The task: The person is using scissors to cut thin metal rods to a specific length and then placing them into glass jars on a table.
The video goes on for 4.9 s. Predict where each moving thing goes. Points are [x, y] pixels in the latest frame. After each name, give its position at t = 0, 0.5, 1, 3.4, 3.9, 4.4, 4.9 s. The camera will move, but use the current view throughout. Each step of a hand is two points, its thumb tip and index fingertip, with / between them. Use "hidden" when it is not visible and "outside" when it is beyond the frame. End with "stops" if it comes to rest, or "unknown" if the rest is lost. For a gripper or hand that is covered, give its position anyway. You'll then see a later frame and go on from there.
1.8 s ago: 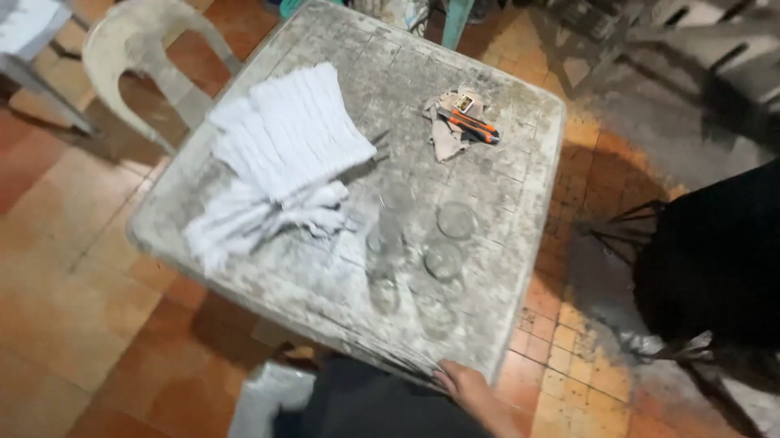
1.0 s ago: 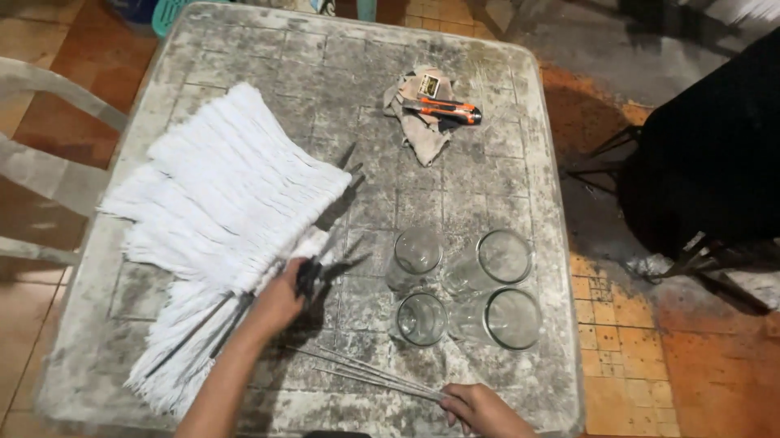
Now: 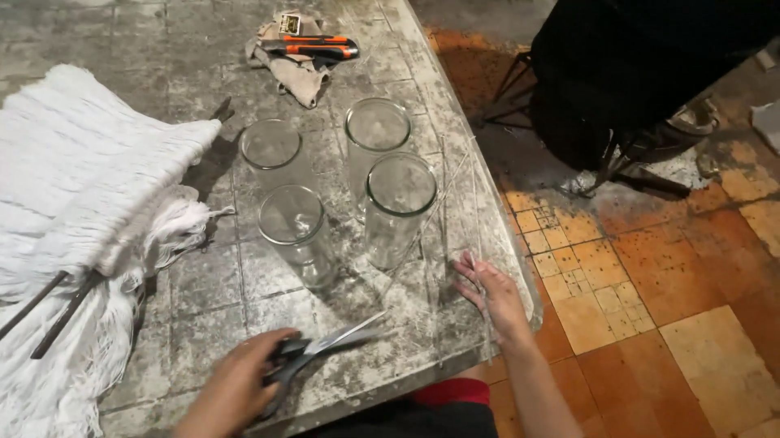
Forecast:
black-handled scissors: [307, 350] [326, 337] stops
bunch of thin rods: [453, 231] [441, 241] [442, 235] [445, 253] stops
thin rod (measuring piece): [478, 237] [487, 236] [497, 235] [398, 90] [398, 123] [406, 123] [416, 114]
left hand: [285, 384]/[298, 336] [355, 341]/[391, 299] [432, 336]/[441, 311] [394, 140]/[394, 137] [409, 146]/[394, 159] [402, 152]/[399, 158] [414, 148]/[400, 157]
right hand: [478, 265]/[466, 256] [479, 265]/[472, 250] [493, 263]/[480, 250] unknown

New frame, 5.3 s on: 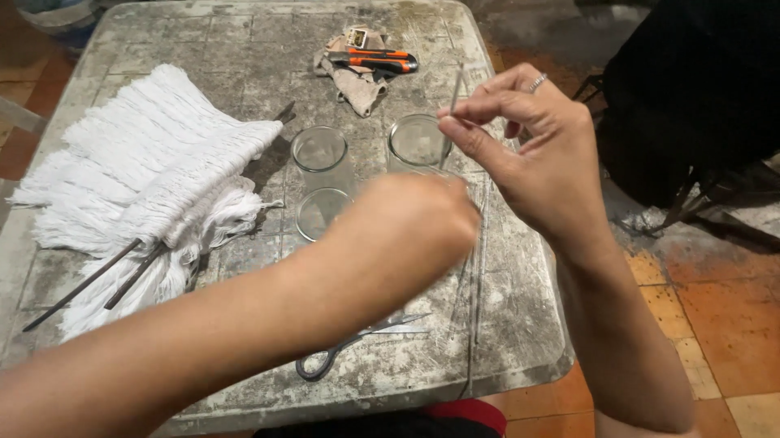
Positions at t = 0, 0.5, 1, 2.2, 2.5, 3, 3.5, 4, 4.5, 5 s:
thin rod (measuring piece): [445, 152] [446, 145] [445, 134] [424, 133] [424, 132] [435, 130] [427, 124] stops
left hand: [430, 222]/[438, 225] [442, 221]/[434, 206] [441, 197]/[436, 211] [431, 190]/[427, 204] [430, 198]/[425, 209] [433, 190]/[430, 204] [435, 185]/[433, 196] [434, 191]/[431, 203] [426, 213]/[433, 207] [436, 216]/[429, 210]
right hand: [441, 124]/[449, 115] [443, 121]/[454, 113] [479, 234]/[479, 217] [448, 282]/[442, 259] [446, 279]/[442, 258] [447, 281]/[443, 257] [446, 277]/[443, 256] [444, 275]/[442, 257] stops

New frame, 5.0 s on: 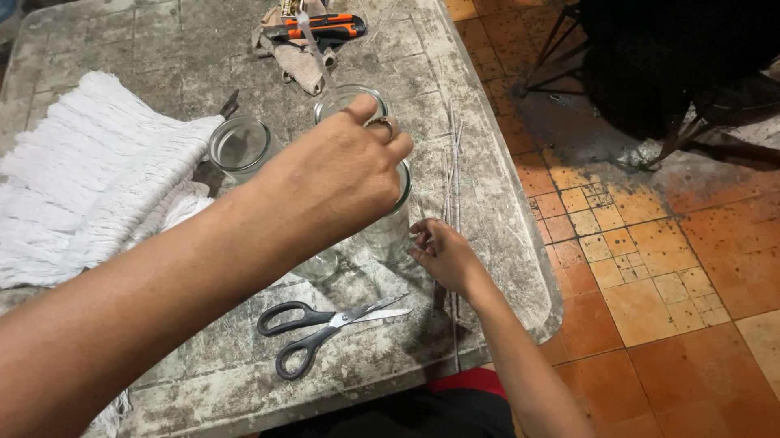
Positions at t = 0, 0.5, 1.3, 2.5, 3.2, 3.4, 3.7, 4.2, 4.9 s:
black-handled scissors: [327, 325] [327, 325] [327, 325] [327, 325] [327, 325] [327, 325] [327, 325] [323, 321] [293, 391]
thin rod (measuring piece): [334, 97] [327, 93] [334, 93] hidden [307, 312] [307, 300] [397, 327] [365, 309] [314, 329]
left hand: [369, 200]/[359, 196] [362, 183]/[347, 199] [368, 180]/[354, 193] outside/[130, 374] [300, 316]/[293, 308] [298, 306]/[296, 302] [281, 377]/[297, 330] [270, 359]/[291, 313] outside/[281, 433]
right hand: [409, 253]/[411, 240] [412, 252]/[412, 241] [417, 252]/[413, 241] [471, 374]/[469, 336] [296, 320]/[297, 309] [310, 308]/[309, 297] [336, 292]/[328, 278] [327, 303]/[323, 291] [305, 332]/[306, 328]

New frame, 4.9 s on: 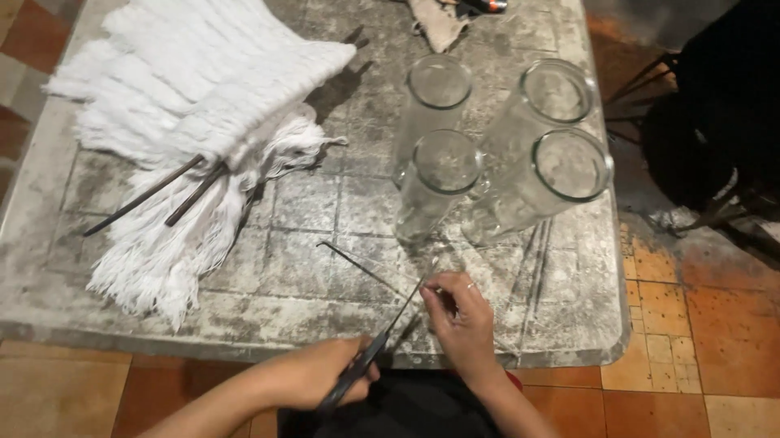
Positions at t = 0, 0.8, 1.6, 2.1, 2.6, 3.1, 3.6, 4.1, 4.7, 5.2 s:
black-handled scissors: [378, 343] [382, 308] [393, 276] [384, 283] stops
thin rod (measuring piece): [436, 292] [414, 304] [559, 265] [493, 244] [594, 162] [551, 181] stops
left hand: [364, 386]/[375, 380] [373, 350]/[379, 347] [435, 313]/[456, 299] [485, 221]/[499, 200] [642, 157]/[642, 153] [566, 171]/[570, 180] [560, 170]/[563, 178] [563, 183]/[581, 161] [566, 171]/[588, 159] [558, 188]/[563, 174]
right hand: [426, 292]/[427, 288] [412, 309]/[412, 303] [582, 263]/[587, 256] [547, 289]/[547, 289] [539, 282]/[537, 270] [555, 288]/[553, 278] [554, 288]/[553, 278] [553, 286]/[551, 278] [548, 285]/[544, 276] [548, 276]/[540, 268]

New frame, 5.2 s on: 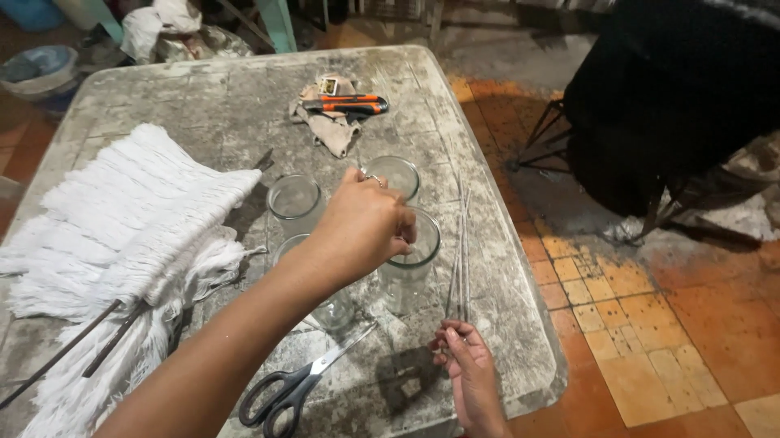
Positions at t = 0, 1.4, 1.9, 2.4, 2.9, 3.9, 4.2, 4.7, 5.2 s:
bunch of thin rods: [461, 277] [461, 277] [461, 277] [461, 277] [461, 277] [473, 301] [483, 292] hidden hidden
thin rod (measuring piece): [406, 249] [400, 258] [403, 257] [366, 231] [381, 348] [402, 335] stops
left hand: [408, 255]/[406, 243] [411, 257]/[406, 246] [413, 258]/[410, 248] [325, 245]/[325, 222] [367, 409]/[367, 396] [392, 404]/[391, 392] [411, 394]/[413, 382] [460, 344]/[474, 338] [479, 351]/[477, 349]
right hand: [451, 328]/[447, 322] [452, 329]/[448, 322] [454, 328]/[449, 321] [487, 324]/[480, 317] [481, 327]/[485, 317] [477, 326]/[478, 321] [483, 333]/[480, 317] [465, 376]/[463, 367] [464, 393]/[454, 378]

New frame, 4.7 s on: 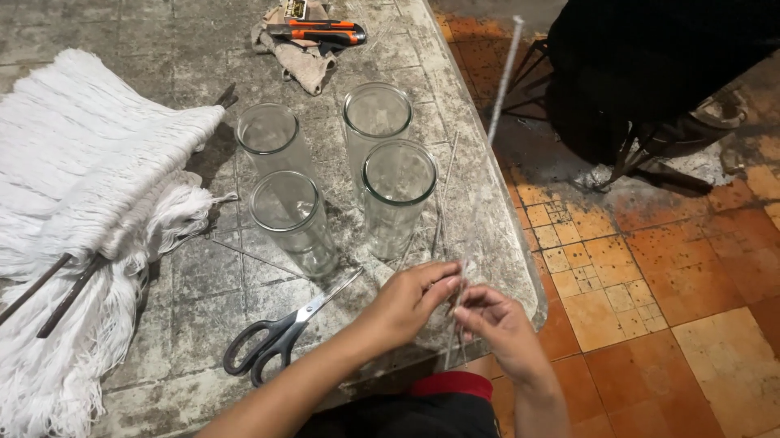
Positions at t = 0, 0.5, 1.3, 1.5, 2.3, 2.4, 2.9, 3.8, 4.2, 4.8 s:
long thin rod: [473, 231] [475, 243] [403, 291] [405, 292] [416, 294] [417, 294] [424, 289] [433, 289] stops
long thin rod: hidden [462, 324] [458, 258] [457, 240] stops
long thin rod: [442, 207] [442, 207] [442, 207] [442, 207] [448, 223] [451, 224] [448, 224] [447, 224] [417, 234] [298, 28]
left hand: [455, 285]/[468, 279] [477, 290]/[474, 289] [414, 309]/[409, 301] [413, 310]/[411, 299] [421, 320]/[415, 278] [421, 319]/[415, 278] [425, 310]/[422, 270] [455, 272]/[449, 283] [429, 235]/[442, 240] outside
right hand: [457, 316]/[454, 308] [457, 332]/[446, 318] [460, 286]/[464, 284] [445, 269]/[454, 266] [434, 268]/[447, 259] [434, 267]/[449, 257] [452, 241]/[448, 234] [445, 343]/[433, 318] [432, 353]/[422, 337] [462, 247]/[451, 230]

